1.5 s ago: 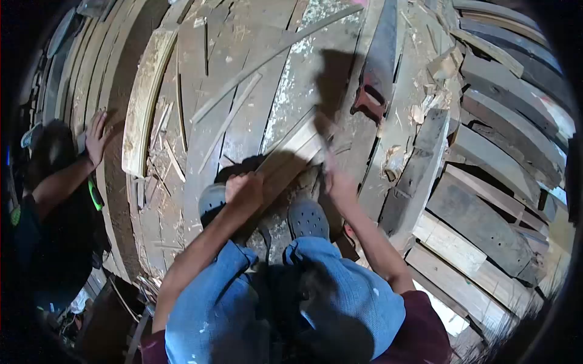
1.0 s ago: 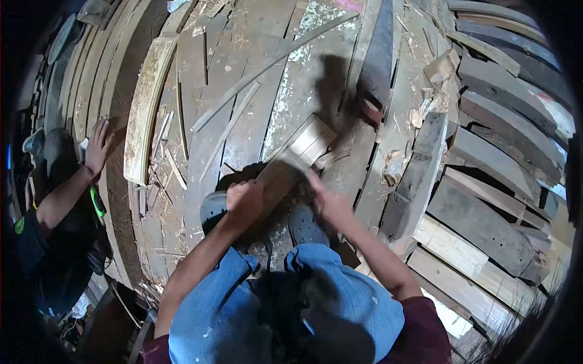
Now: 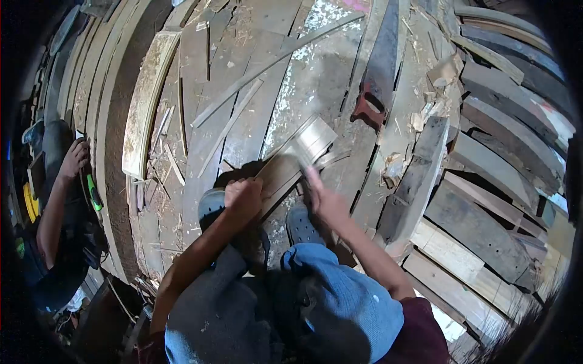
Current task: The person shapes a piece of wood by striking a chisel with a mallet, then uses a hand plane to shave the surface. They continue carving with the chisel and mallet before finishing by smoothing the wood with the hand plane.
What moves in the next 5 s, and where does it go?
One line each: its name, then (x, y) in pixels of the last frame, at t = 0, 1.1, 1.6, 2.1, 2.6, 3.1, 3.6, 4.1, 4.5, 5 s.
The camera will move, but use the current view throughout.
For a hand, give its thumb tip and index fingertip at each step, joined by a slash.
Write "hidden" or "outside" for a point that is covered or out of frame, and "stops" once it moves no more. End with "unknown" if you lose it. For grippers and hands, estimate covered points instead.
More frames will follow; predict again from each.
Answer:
flat gray sanding stick: (303, 162) (318, 141) (277, 192) (304, 164) (267, 211) (289, 189) (314, 155) (272, 201) (321, 157) (321, 160)
left hand: (268, 194)/(258, 188) (265, 193)/(257, 189) (242, 190)/(225, 188) (212, 173)/(207, 173) (213, 170)/(208, 171) (230, 165)/(227, 166) (244, 169)/(239, 170) (244, 171)/(239, 174) (251, 174)/(243, 181) (258, 169)/(256, 164)
right hand: (313, 191)/(311, 168) (320, 172)/(324, 151) (301, 215)/(291, 194) (307, 205)/(304, 180) (297, 225)/(281, 206) (305, 209)/(300, 190) (328, 192)/(320, 167) (300, 209)/(293, 191) (320, 190)/(326, 168) (320, 186)/(325, 170)

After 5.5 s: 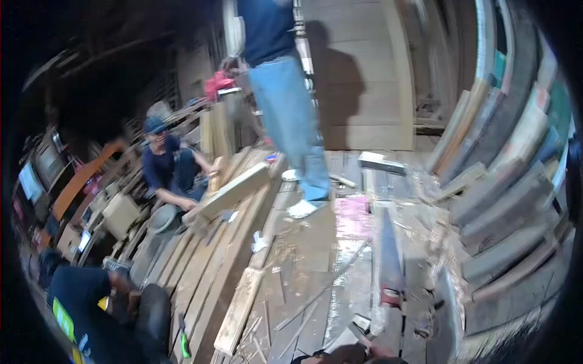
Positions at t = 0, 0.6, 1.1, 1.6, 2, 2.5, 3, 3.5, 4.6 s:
flat gray sanding stick: (359, 336) (356, 337) (356, 344) outside (350, 341) (353, 349) (350, 343) (350, 342) (334, 359)
long pale wooden plank: (341, 344) (322, 355) (317, 362) (320, 354) (320, 354) (327, 355) (331, 357) (331, 359) outside
left hand: (325, 343)/(322, 341) (324, 362)/(320, 358) outside/(324, 361) (301, 337)/(301, 342) (312, 345)/(308, 350) (327, 359)/(321, 354) (326, 360)/(322, 356) (327, 362)/(323, 358) (309, 345)/(306, 349)
right hand: (366, 348)/(367, 344) (367, 356)/(367, 338) (362, 358)/(363, 344) outside (358, 356)/(356, 344) outside/(361, 359) (357, 363)/(355, 350) (355, 363)/(357, 347) outside/(342, 359)

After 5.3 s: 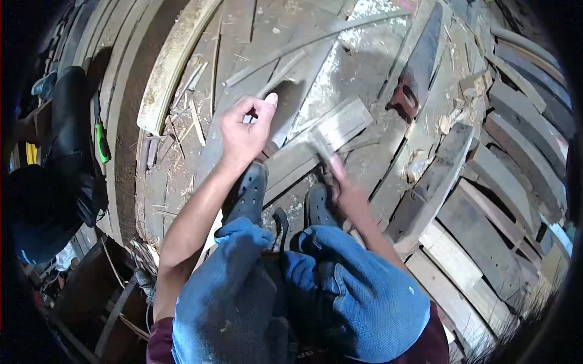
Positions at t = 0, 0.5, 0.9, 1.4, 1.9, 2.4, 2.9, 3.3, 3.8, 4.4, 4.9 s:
flat gray sanding stick: (324, 151) (302, 167) (303, 165) (334, 128) (344, 124) (370, 125) (301, 175) (293, 180) (300, 185) (318, 161) (298, 193)
left hand: (272, 102)/(268, 114) (274, 112)/(269, 121) (287, 145)/(279, 145) (290, 148)/(281, 151) (289, 149)/(280, 151) (287, 146)/(278, 150) (269, 129)/(266, 140) (271, 129)/(267, 141) (285, 142)/(275, 148) (277, 135)/(269, 143) (278, 135)/(270, 142)
right hand: (335, 183)/(333, 159) (317, 188)/(316, 166) (324, 186)/(323, 165) (338, 162)/(342, 138) (343, 166)/(344, 142) (359, 156)/(368, 133) (313, 193)/(317, 192) (310, 190)/(319, 196) (314, 201)/(323, 201) (317, 191)/(325, 194) (314, 206)/(326, 206)

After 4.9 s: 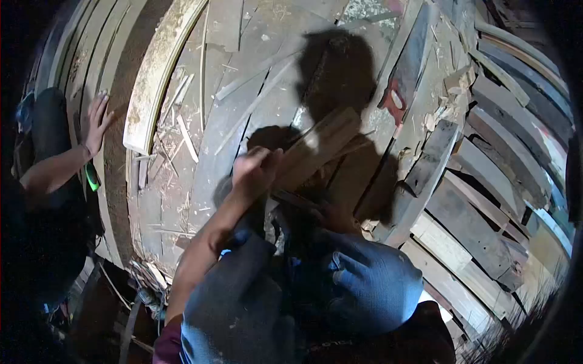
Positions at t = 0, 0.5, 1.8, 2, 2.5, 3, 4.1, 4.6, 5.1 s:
flat gray sanding stick: (296, 200) hidden (320, 166) (293, 185) (294, 185) (270, 190) (343, 136) (304, 171) (331, 143)
left hand: (278, 152)/(271, 158) (284, 159)/(272, 166) (263, 173)/(259, 172) (262, 169)/(258, 168) (260, 172)/(257, 172) stops
right hand: (313, 212)/(323, 210) (316, 211)/(329, 209) (310, 205)/(314, 196) (302, 212)/(309, 205) (286, 210)/(292, 204) (275, 213)/(277, 203) (350, 155)/(346, 160) (324, 180)/(327, 182) (339, 164)/(338, 170)

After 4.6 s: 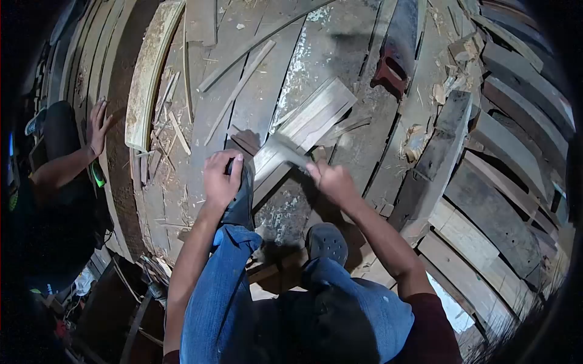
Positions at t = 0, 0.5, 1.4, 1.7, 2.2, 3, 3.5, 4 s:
flat gray sanding stick: (291, 154) (319, 122) (324, 132) (333, 121) (311, 142) (312, 139) (330, 120) (333, 117)
left hand: (239, 156)/(238, 155) (239, 158)/(238, 155) (239, 157)/(237, 155) (238, 158)/(237, 157) (240, 163)/(238, 161) (244, 164)/(241, 161) (273, 181)/(274, 164) (271, 183)/(272, 164)
right hand: (312, 162)/(319, 166) (329, 143)/(332, 152) (338, 150)/(338, 161) (340, 143)/(344, 151) (321, 164)/(330, 159) (326, 161)/(334, 155) (333, 145)/(343, 145) (331, 152)/(341, 149)

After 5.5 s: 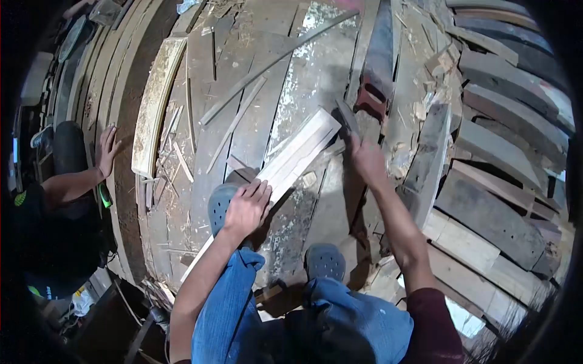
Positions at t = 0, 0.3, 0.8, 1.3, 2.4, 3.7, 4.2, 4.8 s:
flat gray sanding stick: (348, 120) (309, 154) (304, 153) (323, 129) (312, 150) (308, 154) (360, 108) (343, 121)
long pale wooden plank: (267, 185) (267, 183) (267, 183) (268, 183) (267, 183) (267, 182) (269, 184) (277, 174)
left hand: (269, 206)/(268, 187) (269, 204)/(268, 188) (269, 204)/(267, 188) (269, 205)/(268, 188) (268, 204)/(268, 186) (268, 203)/(267, 185) (269, 205)/(268, 187) (266, 201)/(273, 175)
right hand: (345, 144)/(355, 145) (322, 170)/(334, 165) (316, 169)/(327, 169) (321, 156)/(330, 157) (323, 170)/(333, 163) (319, 172)/(331, 170) (364, 127)/(373, 132) (337, 150)/(355, 138)

